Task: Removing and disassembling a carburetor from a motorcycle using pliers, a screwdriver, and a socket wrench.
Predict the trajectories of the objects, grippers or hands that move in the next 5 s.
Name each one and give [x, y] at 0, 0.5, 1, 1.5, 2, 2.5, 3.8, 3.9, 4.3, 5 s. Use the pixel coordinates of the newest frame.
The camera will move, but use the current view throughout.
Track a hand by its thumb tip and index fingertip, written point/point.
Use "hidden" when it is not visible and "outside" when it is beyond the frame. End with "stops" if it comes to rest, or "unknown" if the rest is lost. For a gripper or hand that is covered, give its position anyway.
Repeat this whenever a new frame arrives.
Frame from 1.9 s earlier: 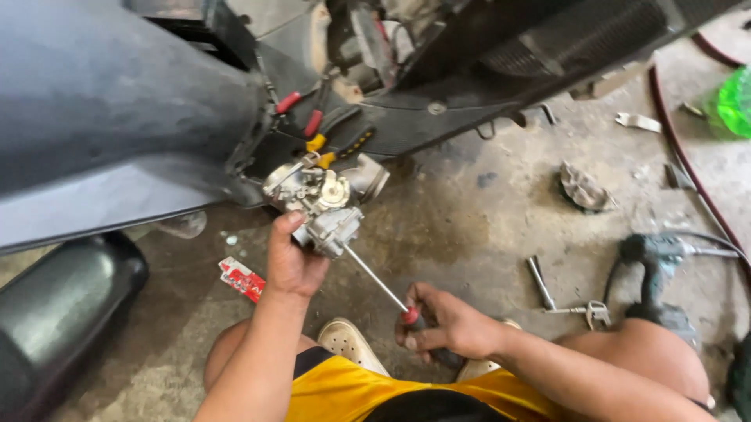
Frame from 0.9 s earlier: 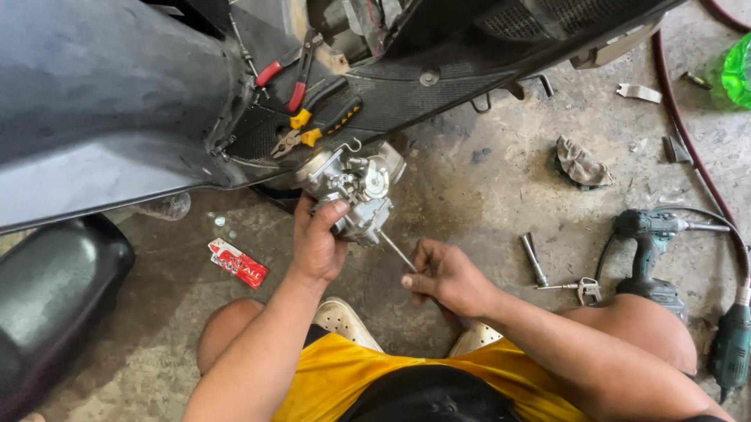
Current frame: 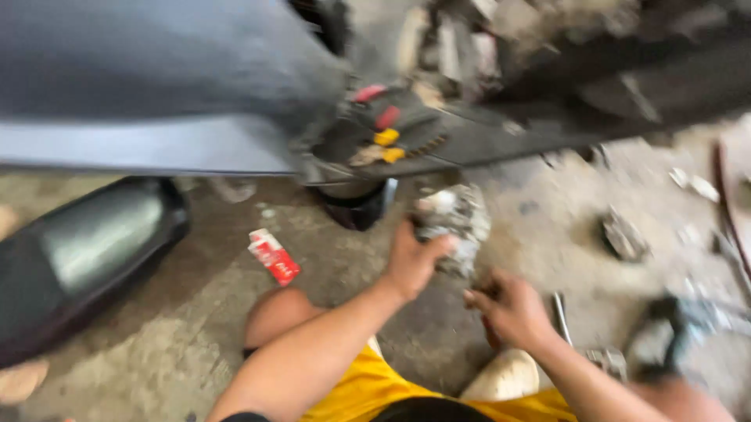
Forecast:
silver carburetor body: [452, 223] [426, 212] [431, 211] [432, 210] [447, 209] [440, 208] [442, 205] [435, 205] [478, 202] [436, 212]
red-handled screwdriver: [488, 326] [469, 268] [477, 285] [485, 301] [493, 317] hidden hidden hidden hidden hidden
metal carburetor float bowl: [462, 256] [446, 246] [451, 247] [450, 243] [471, 243] [462, 238] [460, 237] [454, 234] [452, 239] [447, 249]
left hand: [456, 241]/[448, 214] [427, 226]/[411, 204] [443, 232]/[422, 200] [434, 242]/[421, 195] [458, 232]/[426, 189] [448, 234]/[417, 199] [445, 224]/[411, 190] [435, 220]/[407, 193] [529, 193]/[537, 185] [416, 222]/[431, 198]
right hand: [470, 294]/[480, 302] [473, 267]/[478, 279] [468, 262]/[467, 263] [459, 266]/[469, 254] [475, 251]/[470, 260] [475, 252]/[473, 263] [470, 252]/[475, 239] [476, 258]/[477, 246] [485, 249]/[475, 248] [508, 258]/[513, 247]

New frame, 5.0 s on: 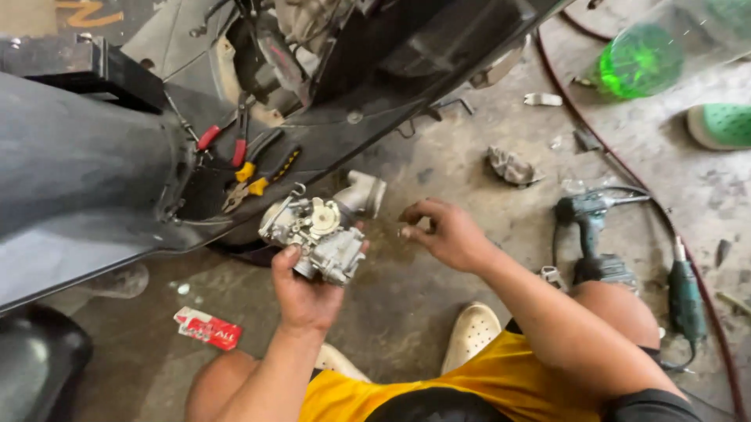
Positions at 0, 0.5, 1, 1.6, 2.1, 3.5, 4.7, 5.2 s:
silver carburetor body: [317, 225] [334, 222] [335, 226] [328, 225] [327, 228] [229, 245] [257, 230] [274, 243]
red-handled screwdriver: hidden [428, 271] [414, 261] [398, 249] [419, 277] [390, 312] [402, 308] [374, 271]
metal carburetor float bowl: [343, 254] [363, 249] [366, 255] [359, 253] [362, 254] [284, 250] [308, 249] [322, 251]
left hand: [296, 245]/[312, 213] [325, 244]/[317, 204] [329, 250]/[310, 204] [320, 251]/[302, 207] [319, 253]/[308, 211] [171, 267]/[237, 203] [226, 249]/[277, 213] [251, 282]/[282, 206]
right hand: [402, 237]/[404, 224] [388, 238]/[389, 226] [385, 234]/[387, 237] [377, 231]/[380, 238] [380, 235]/[380, 228] [380, 254]/[390, 280] [369, 276]/[345, 286] [373, 286]/[379, 291]

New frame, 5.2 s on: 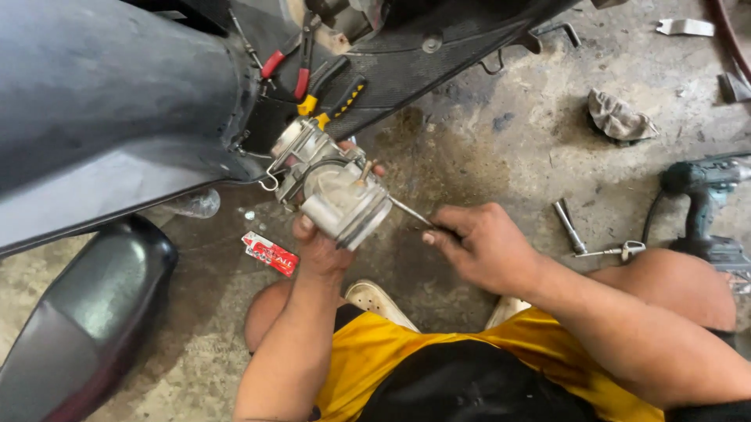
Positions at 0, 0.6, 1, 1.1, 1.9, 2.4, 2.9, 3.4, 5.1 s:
silver carburetor body: [329, 185] [364, 172] [377, 179] [378, 179] [374, 176] [369, 176] [376, 177] [376, 180] [331, 141]
red-handled screwdriver: [429, 225] [465, 183] [461, 179] [466, 193] [464, 185] [456, 182] [456, 185] [465, 178] [468, 270]
metal carburetor float bowl: [377, 198] [394, 203] [401, 212] [402, 211] [398, 211] [391, 214] [396, 215] [396, 218] [359, 188]
left hand: [303, 223]/[339, 146] [351, 189]/[359, 166] [370, 190]/[361, 167] [372, 190]/[360, 166] [369, 193]/[359, 164] [361, 195]/[360, 164] [366, 193]/[371, 167] [368, 195]/[365, 167] [318, 171]/[328, 150]
right hand: [426, 240]/[432, 247] [447, 209]/[456, 199] [431, 194]/[440, 191] [428, 194]/[434, 186] [430, 186]/[441, 186] [423, 187]/[435, 184] [424, 194]/[439, 183] [425, 198]/[440, 184] [481, 186]/[425, 204]

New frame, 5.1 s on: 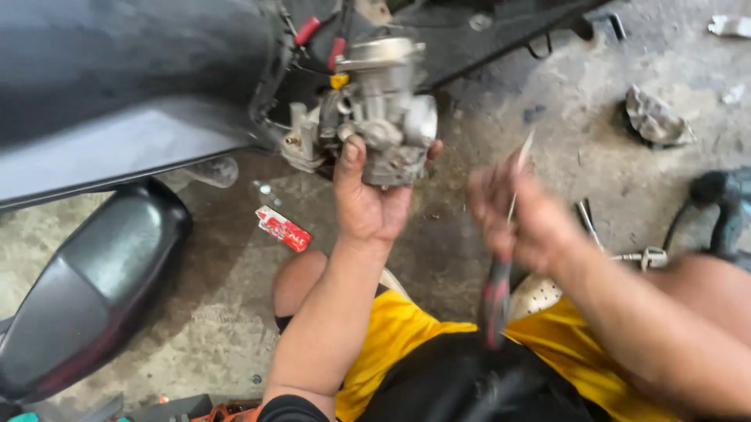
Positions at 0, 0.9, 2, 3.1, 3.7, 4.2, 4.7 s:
silver carburetor body: [373, 111] [374, 125] [379, 158] hidden hidden [375, 143] [375, 133]
red-handled screwdriver: [503, 258] [433, 258] [444, 288] [407, 206] [423, 233] [438, 260] [456, 226]
metal carburetor float bowl: [395, 164] [397, 165] [405, 191] hidden hidden [409, 175] [406, 168]
left hand: [356, 142]/[368, 120] [355, 140]/[387, 120] [413, 173]/[383, 160] unknown
right hand: [531, 173]/[462, 187] [425, 273]/[417, 267] [435, 298]/[448, 289] [417, 233]/[416, 224] [424, 231]/[418, 220] [433, 240]/[424, 231] [429, 209]/[437, 205]

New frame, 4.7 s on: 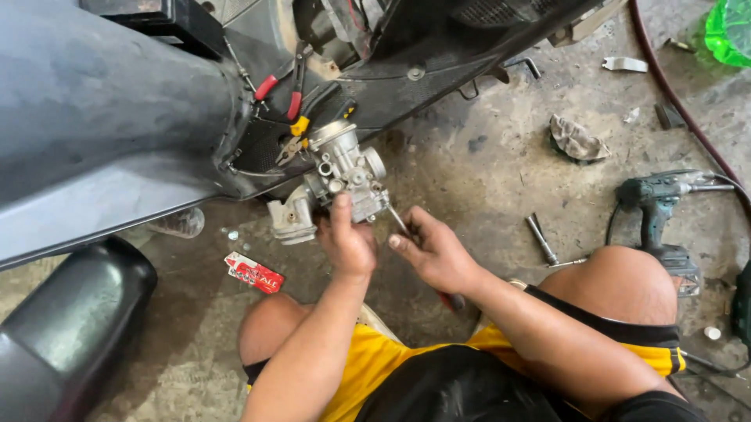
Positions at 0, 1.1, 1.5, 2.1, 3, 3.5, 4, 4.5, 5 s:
silver carburetor body: [336, 176] [331, 187] [341, 184] [331, 165] [338, 176] [324, 169] [316, 178] [311, 159] [314, 146]
red-handled screwdriver: [420, 252] [413, 240] [415, 247] [435, 280] [459, 319] [640, 136] [508, 190] [452, 185] [473, 172]
metal carburetor float bowl: [367, 204] [368, 208] [372, 203] [360, 186] [353, 208] [346, 204] [339, 212] [336, 192] [337, 186]
left hand: [347, 192]/[336, 190] [362, 202]/[311, 185] [360, 195]/[339, 176] [334, 181]/[320, 165] [323, 197]/[342, 175] [315, 197]/[330, 168] [309, 190]/[322, 171] [310, 175]/[320, 158] [302, 175]/[312, 155]
right hand: [394, 239]/[401, 235] [388, 210]/[397, 202] [394, 190]/[398, 194] [393, 226]/[395, 229] [449, 286]/[445, 307] [591, 138]/[610, 116] [432, 198]/[447, 176] [412, 202]/[436, 171] [487, 173]/[484, 159]

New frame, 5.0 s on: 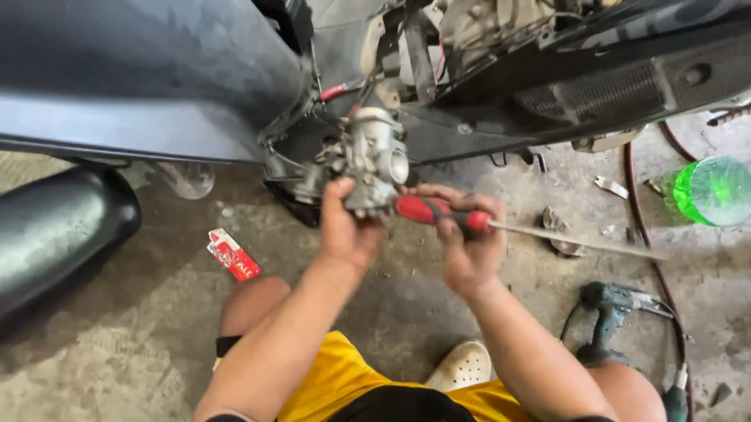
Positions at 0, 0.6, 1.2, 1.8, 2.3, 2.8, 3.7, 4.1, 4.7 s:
silver carburetor body: [366, 158] [342, 172] [392, 180] [412, 259] [413, 258] [403, 257] [370, 230] [345, 221] [371, 242]
red-handled screwdriver: [493, 225] [548, 221] [423, 346] stops
metal carburetor float bowl: [372, 198] [351, 209] [408, 220] [463, 270] [486, 262] [501, 246] [489, 229] [408, 265] [415, 224]
left hand: [349, 178]/[358, 166] [339, 175]/[352, 165] [381, 210]/[372, 214] [424, 301]/[404, 209] [414, 262]/[401, 221] [369, 228]/[391, 208] [337, 192]/[370, 192] [304, 173]/[331, 169] [342, 188]/[368, 183]
right hand: [499, 231]/[500, 219] [479, 217]/[495, 212] [408, 240]/[413, 194] [432, 312]/[455, 214] [466, 302]/[471, 212] [560, 234]/[472, 208] [524, 202]/[480, 200] [410, 247]/[410, 244] [431, 227]/[429, 213]

